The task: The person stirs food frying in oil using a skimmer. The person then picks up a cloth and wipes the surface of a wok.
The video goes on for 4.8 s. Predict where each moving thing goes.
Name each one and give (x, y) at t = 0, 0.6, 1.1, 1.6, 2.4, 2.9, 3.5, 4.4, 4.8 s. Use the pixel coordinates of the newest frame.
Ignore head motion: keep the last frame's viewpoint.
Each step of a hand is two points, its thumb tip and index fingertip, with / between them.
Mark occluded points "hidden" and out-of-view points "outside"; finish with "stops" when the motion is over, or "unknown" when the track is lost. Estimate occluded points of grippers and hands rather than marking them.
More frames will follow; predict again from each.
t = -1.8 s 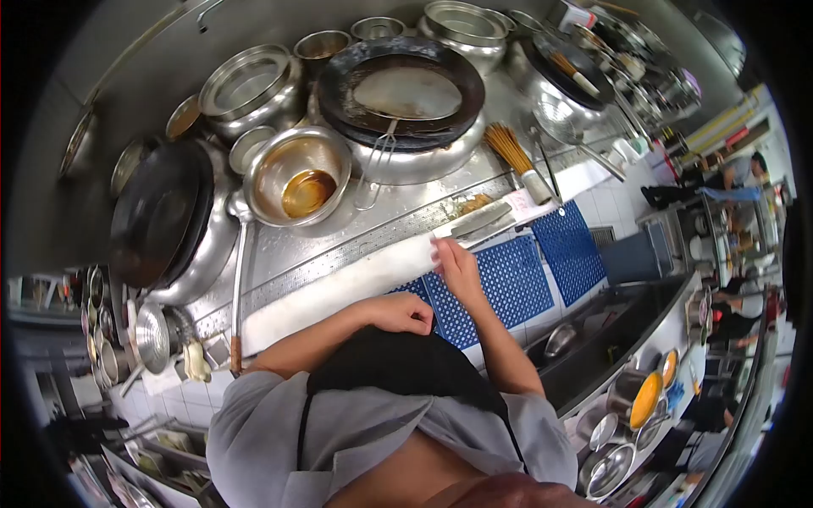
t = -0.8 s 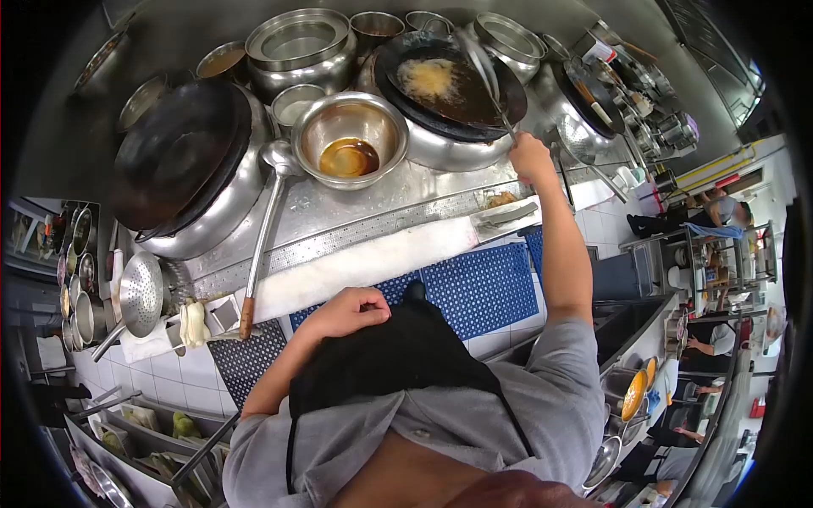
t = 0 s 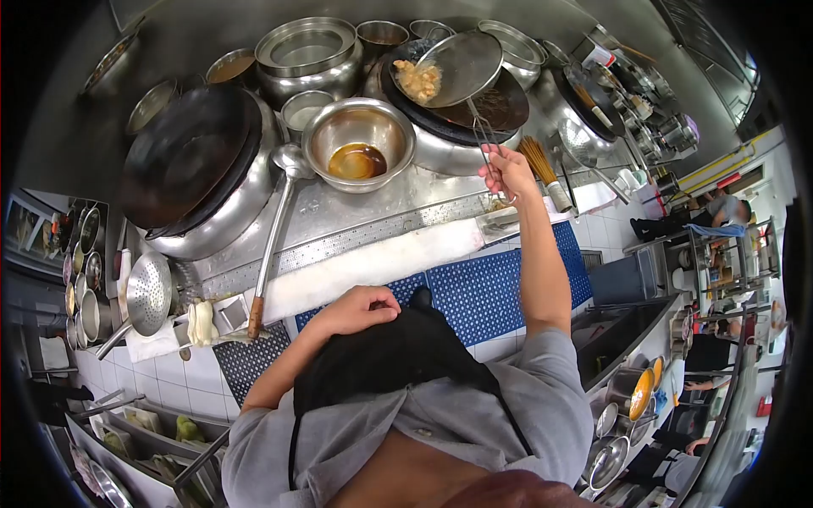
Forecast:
wire mesh skimmer: (460, 72) (451, 58) (446, 62) (484, 65) (455, 57) (467, 70) (479, 72) (507, 90) (474, 69)
right hand: (490, 153)/(483, 150) (491, 138)/(488, 126) (491, 144)/(487, 117) (518, 163)/(518, 135) (481, 131)/(482, 106) (494, 165)/(495, 137) (478, 155)/(486, 130) (512, 169)/(520, 154) (486, 155)/(492, 132)

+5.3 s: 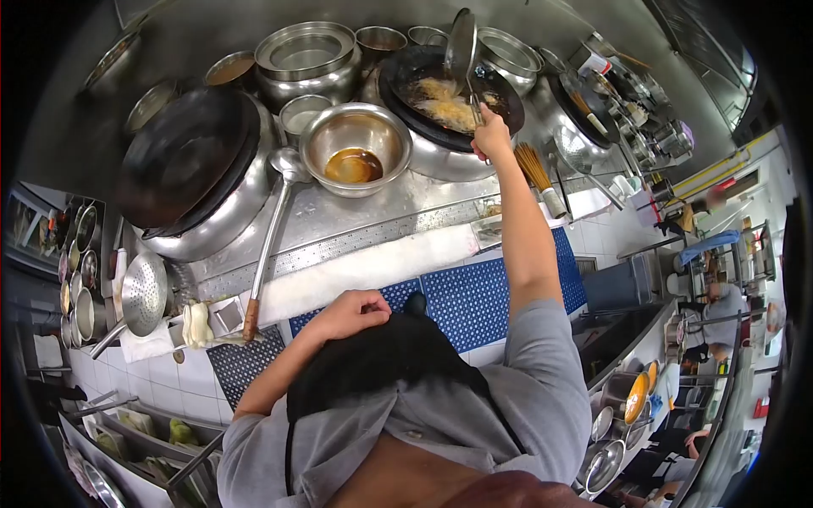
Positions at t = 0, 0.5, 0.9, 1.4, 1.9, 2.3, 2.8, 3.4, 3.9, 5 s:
wire mesh skimmer: (462, 56) (463, 77) (498, 78) (446, 64) (475, 72) (496, 85) (481, 81) (475, 72) (485, 85) (443, 51)
right hand: (482, 127)/(481, 103) (497, 165)/(498, 143) (533, 182)/(537, 159) (475, 146)/(471, 127) (510, 149)/(506, 123) (536, 179)/(537, 153) (510, 162)/(507, 140) (509, 143)/(504, 120) (528, 179)/(529, 151) (482, 121)/(475, 98)

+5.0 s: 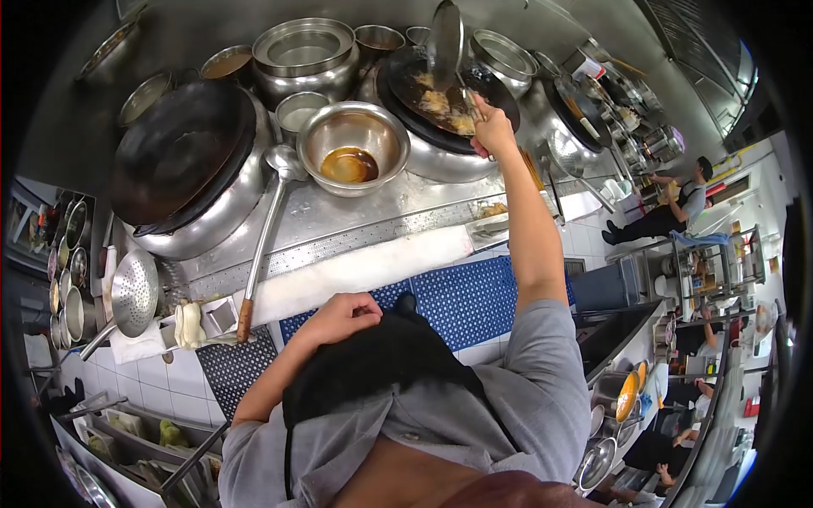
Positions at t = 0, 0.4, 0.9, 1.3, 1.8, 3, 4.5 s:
wire mesh skimmer: (446, 53) (458, 87) (524, 91) (486, 87) (460, 75) (463, 88) (442, 49)
left hand: (376, 320)/(378, 316) (387, 322)/(387, 318) (388, 321)/(389, 318) (387, 317)/(387, 314) (389, 321)/(390, 317) stops
right hand: (481, 124)/(475, 100) (506, 174)/(498, 149) (539, 164)/(539, 151) (502, 148)/(497, 140) (501, 153)/(496, 142) (496, 168)/(494, 155) (497, 122)/(491, 109)

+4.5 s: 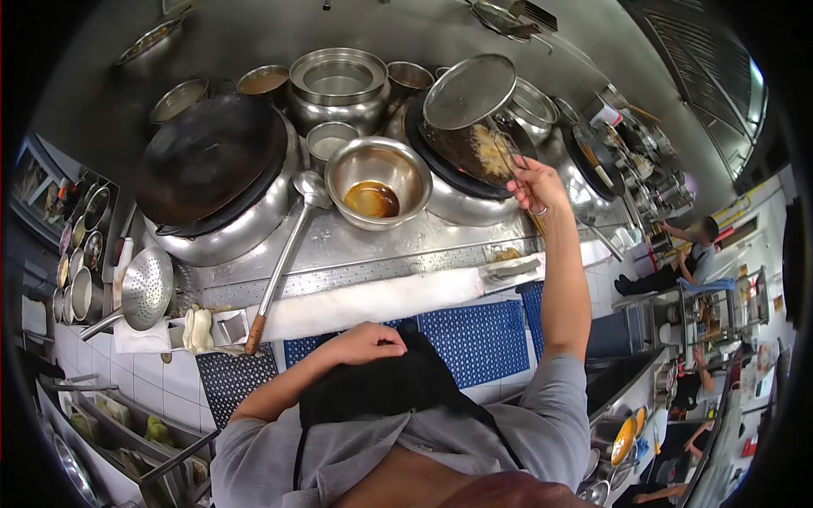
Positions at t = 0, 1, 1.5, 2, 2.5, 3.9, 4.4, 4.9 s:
wire mesh skimmer: (471, 97) (442, 17) (522, 119) (530, 147) (487, 134) (476, 122) (501, 129) (485, 101)
left hand: (401, 353)/(403, 351) (399, 327)/(400, 324) (409, 352)/(411, 350) (408, 354)/(410, 352) (402, 357)/(405, 353) (401, 359)/(402, 355) (399, 359)/(401, 354) (390, 353)/(392, 350)
right hand: (517, 171)/(512, 158) (470, 78)/(466, 59) (534, 208)/(538, 191) (524, 212)/(526, 199) (509, 201)/(507, 191) (515, 218)/(511, 200) (536, 231)/(535, 210) (505, 176)/(499, 162)

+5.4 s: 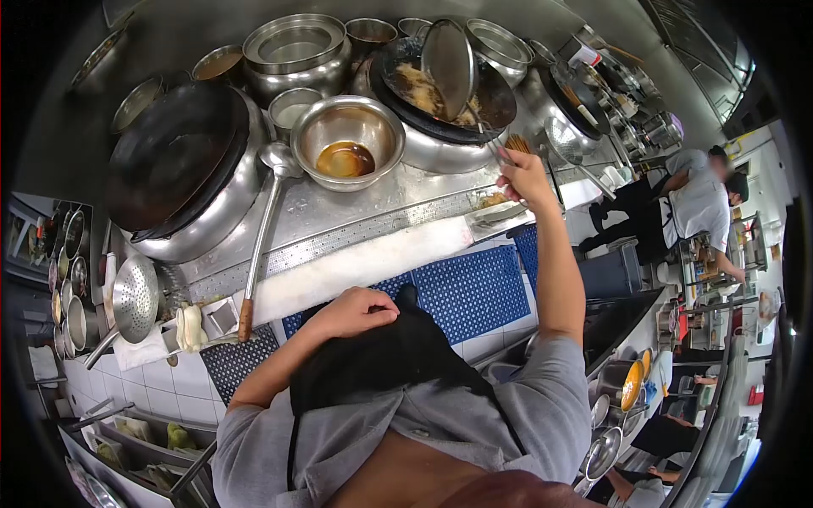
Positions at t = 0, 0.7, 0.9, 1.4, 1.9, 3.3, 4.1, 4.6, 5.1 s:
wire mesh skimmer: (451, 74) (432, 56) (436, 46) (439, 67) (513, 76) (431, 63) (435, 52) (459, 61) (425, 45)
right hand: (503, 168)/(496, 152) (465, 124)/(459, 134) (468, 103)/(464, 113) (488, 144)/(480, 153) (543, 151)/(538, 150) (483, 139)/(475, 133) (474, 129)/(467, 117) (519, 167)/(513, 151) (470, 129)/(462, 117)

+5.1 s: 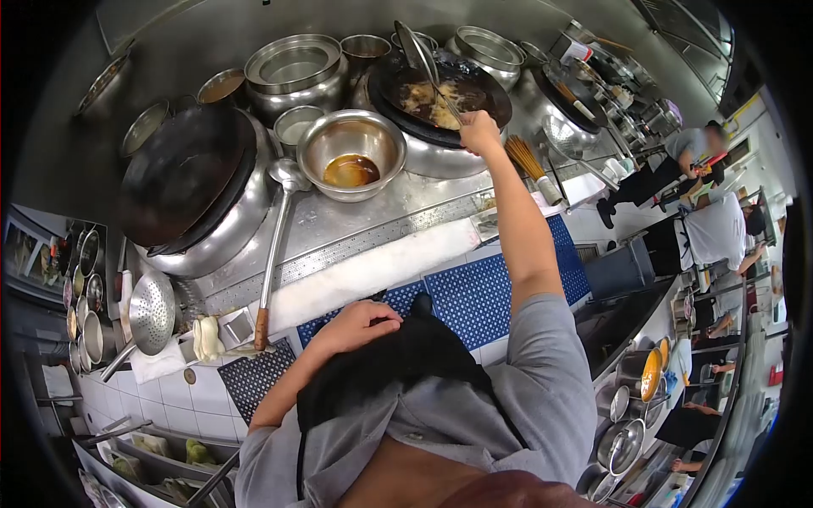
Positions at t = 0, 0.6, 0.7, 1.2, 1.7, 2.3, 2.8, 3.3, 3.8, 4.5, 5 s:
wire mesh skimmer: (418, 56) (435, 98) (444, 103) stops
left hand: (396, 326)/(399, 321) (398, 327)/(400, 322) (402, 326)/(404, 322) (460, 308)/(444, 317) (511, 352)/(517, 366) (461, 402)/(460, 405) (446, 428)/(442, 428) (392, 475)/(388, 480) (346, 473)/(344, 470) (257, 405)/(256, 402) (239, 401)/(238, 397)
right hand: (466, 132)/(458, 120) (451, 154)/(458, 145) (431, 166)/(444, 153) (500, 297)/(501, 307) (524, 372)/(524, 367) (435, 461)/(444, 456) (439, 461)/(447, 457) (442, 458)/(448, 457) (442, 459)/(444, 459) (401, 481)/(424, 481) (374, 491)/(413, 491)

